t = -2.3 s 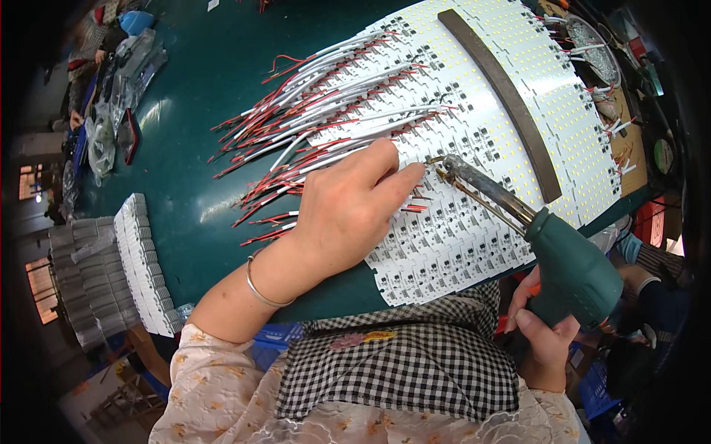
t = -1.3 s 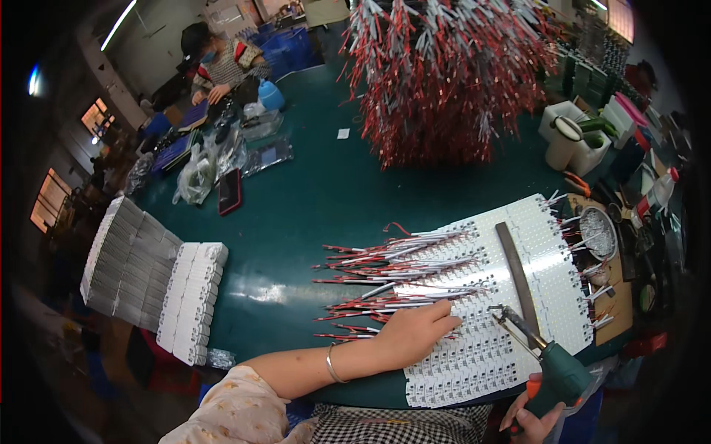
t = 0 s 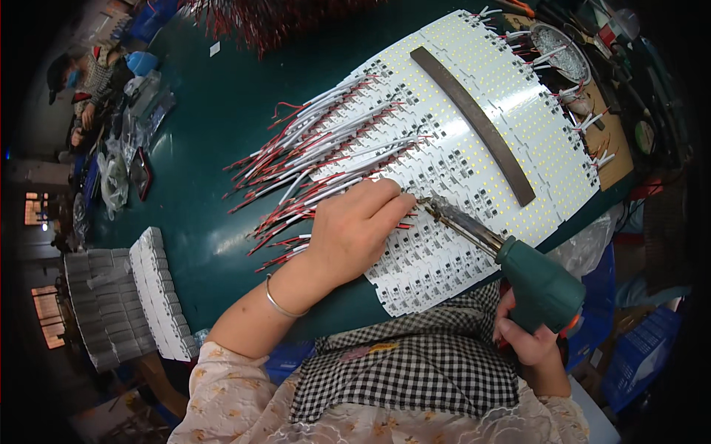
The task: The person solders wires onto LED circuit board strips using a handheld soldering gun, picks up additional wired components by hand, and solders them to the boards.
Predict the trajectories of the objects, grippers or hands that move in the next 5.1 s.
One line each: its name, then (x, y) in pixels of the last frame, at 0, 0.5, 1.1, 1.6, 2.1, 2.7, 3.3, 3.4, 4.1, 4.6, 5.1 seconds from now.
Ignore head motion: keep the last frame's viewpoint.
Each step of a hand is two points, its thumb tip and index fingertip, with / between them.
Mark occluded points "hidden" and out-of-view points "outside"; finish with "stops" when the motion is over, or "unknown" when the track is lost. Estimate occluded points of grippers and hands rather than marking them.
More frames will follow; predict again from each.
green soldering gun: (527, 271) (555, 260) (574, 243) (571, 243) (560, 243) (549, 239) (553, 240) (553, 239) (543, 191) (543, 198) (572, 239)
small bunch of white wires with red and black ends: (400, 225) (405, 226) (402, 195) (396, 213) (400, 217) (405, 215) (404, 213) (405, 215) (443, 283) (438, 283) (405, 218)
left hand: (383, 215)/(407, 201) (383, 216)/(407, 202) (372, 200)/(405, 157) (372, 206)/(416, 176) (374, 210)/(414, 185) (376, 212)/(411, 186) (375, 210)/(410, 187) (375, 210)/(408, 186) (420, 305)/(464, 284) (422, 307)/(456, 284) (375, 213)/(412, 189)
right hand: (501, 328)/(510, 284) (518, 322)/(528, 269) (535, 314)/(546, 255) (533, 312)/(543, 255) (523, 316)/(533, 259) (518, 312)/(531, 250) (520, 313)/(530, 255) (520, 314)/(527, 256) (483, 278)/(512, 209) (475, 281)/(504, 217) (518, 303)/(542, 249)

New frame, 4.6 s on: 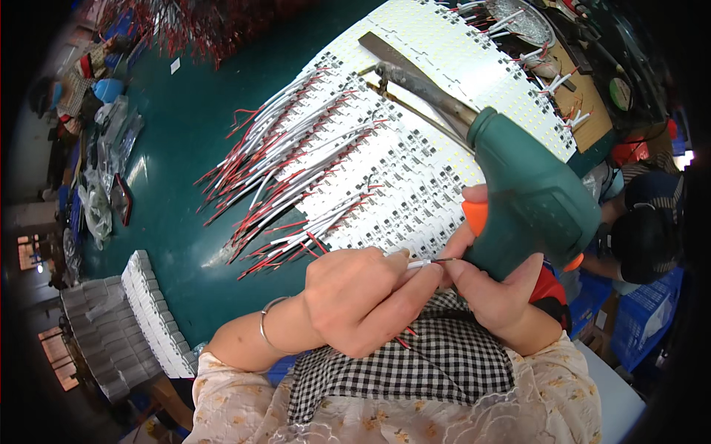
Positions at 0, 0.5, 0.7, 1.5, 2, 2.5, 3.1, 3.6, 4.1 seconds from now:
green soldering gun: (513, 166) (552, 205) (536, 214) (519, 217) (550, 222) (542, 232) (547, 229) (563, 210) (599, 191)
small bunch of white wires with red and black ends: (411, 266) (373, 205) (368, 201) (365, 201) (364, 199) (371, 207) (383, 213) hidden hidden
left hand: (399, 292)/(429, 266) (344, 204)/(377, 175) (346, 203)/(379, 174) (346, 199)/(380, 173) (347, 195)/(380, 174) (350, 199)/(387, 176) (362, 203)/(383, 183) (364, 208)/(377, 190) unknown
right hand: (452, 260)/(473, 191) (503, 278)/(522, 219) (500, 288)/(507, 233) (491, 290)/(502, 237) (516, 290)/(522, 241) (505, 298)/(514, 251) (507, 296)/(517, 249) (530, 285)/(534, 222) (561, 272)/(564, 202)

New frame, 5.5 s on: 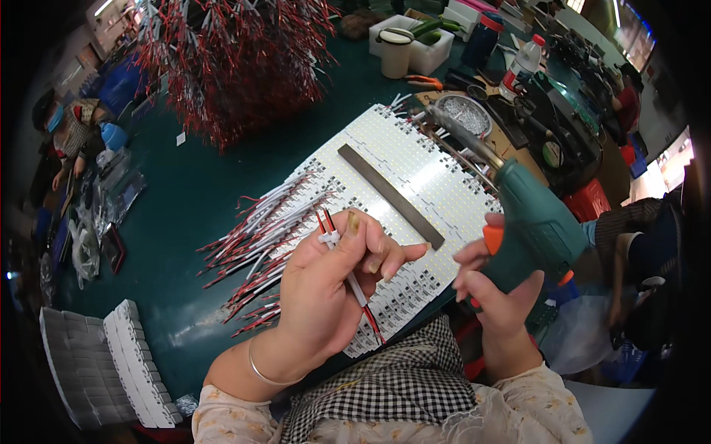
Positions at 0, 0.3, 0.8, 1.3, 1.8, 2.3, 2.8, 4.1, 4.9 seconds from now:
green soldering gun: (524, 200) (501, 194) (537, 180) (545, 185) (529, 196) (521, 190) (521, 192) (467, 190) (528, 182)
small bunch of white wires with red and black ends: (351, 277) (362, 294) (372, 291) (239, 373) (97, 422) (216, 410) hidden (363, 321) (358, 289)
left hand: (359, 216)/(370, 251) (372, 235)/(388, 266) (388, 236)/(395, 267) unknown
right hand: (464, 274)/(490, 213) (430, 273)/(463, 203) (466, 241)/(492, 194) (499, 239)/(517, 202) (483, 257)/(500, 212) (484, 251)/(500, 206) (483, 254)/(498, 209) (424, 269)/(442, 210) (482, 253)/(489, 201)

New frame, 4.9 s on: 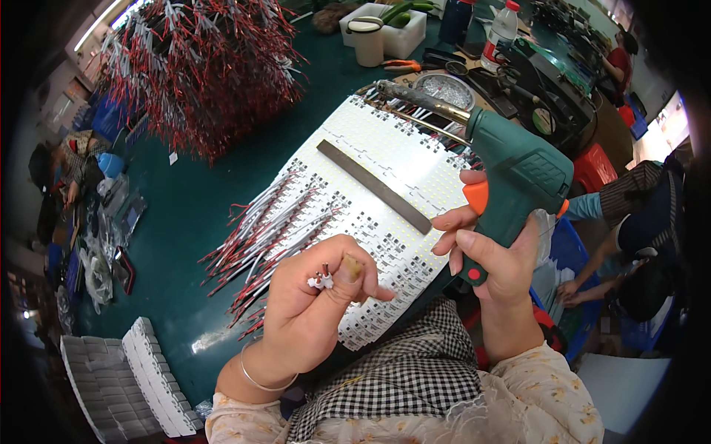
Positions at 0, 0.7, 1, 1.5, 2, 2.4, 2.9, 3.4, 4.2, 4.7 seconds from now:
green soldering gun: (503, 150) (574, 177) (567, 179) (546, 164) (559, 166) (511, 196) (496, 233) (476, 240) (465, 241) (486, 226)
small bunch of white wires with red and black ends: (322, 281) (312, 237) (302, 221) (274, 234) (298, 236) (313, 241) (348, 260) stops
left hand: (354, 255)/(373, 289) (334, 224)/(350, 213) (322, 217)/(329, 209) (309, 231)/(307, 221) (308, 239)/(310, 224) (313, 247)/(319, 228) (325, 261)/(345, 241) stops
right hand: (461, 232)/(465, 176) (525, 210)/(554, 177) (533, 206)/(555, 182) (518, 197)/(533, 180) (536, 202)/(535, 179) (483, 264)/(486, 212) (475, 300)/(475, 251) (459, 303)/(460, 259) (454, 300)/(454, 264) (467, 292)/(472, 250)

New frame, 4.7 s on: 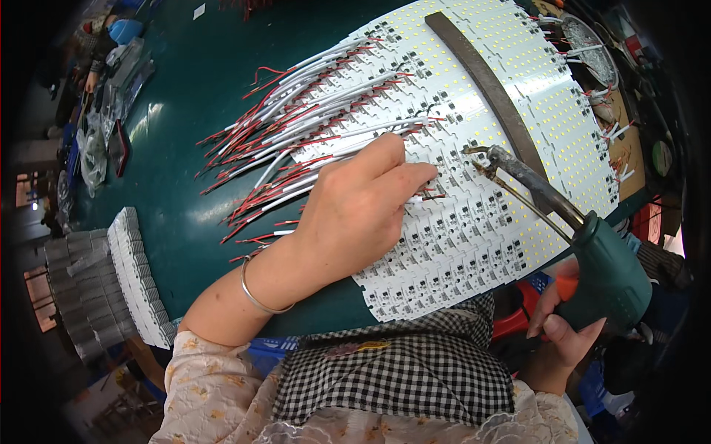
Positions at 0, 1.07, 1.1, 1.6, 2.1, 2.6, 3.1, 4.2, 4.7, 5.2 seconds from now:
green soldering gun: (600, 250) (570, 280) (574, 280) (625, 258) (607, 266) (599, 262) (590, 258) (605, 253) (593, 274) (574, 271)
small bunch of white wires with red and black ends: (422, 196) (430, 207) (433, 207) (431, 206) (423, 186) (424, 187) hidden hidden hidden hidden
left hand: (380, 191)/(432, 171) (393, 191)/(435, 181) (394, 191)/(435, 181) (413, 204)/(437, 185) (408, 177)/(440, 155) (404, 172)/(441, 161) (400, 179)/(442, 166) (404, 183)/(441, 167) (415, 182)/(449, 176) (413, 187)/(447, 174)
right hand: (547, 318)/(566, 261) (519, 332)/(543, 293) (521, 334)/(546, 294) (571, 329)/(585, 265) (552, 334)/(574, 271) (542, 333)/(564, 268) (540, 325)/(557, 264) (552, 323)/(575, 259) (547, 334)/(560, 280) (526, 331)/(548, 277)

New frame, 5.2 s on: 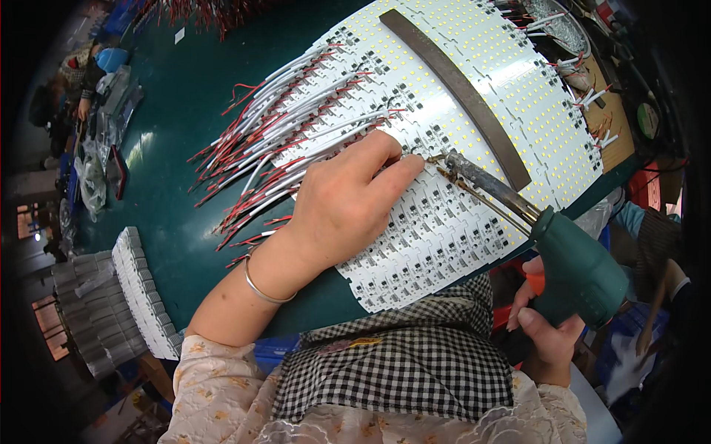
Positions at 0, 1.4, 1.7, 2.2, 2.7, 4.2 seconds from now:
green soldering gun: (563, 244) (643, 139) (634, 137) (630, 134) (634, 156) (634, 156)
right hand: (521, 312)/(540, 254) (647, 144)/(624, 127) (631, 131)/(618, 121) (614, 126)/(616, 133) (656, 225)/(658, 208) (474, 262)/(457, 251)

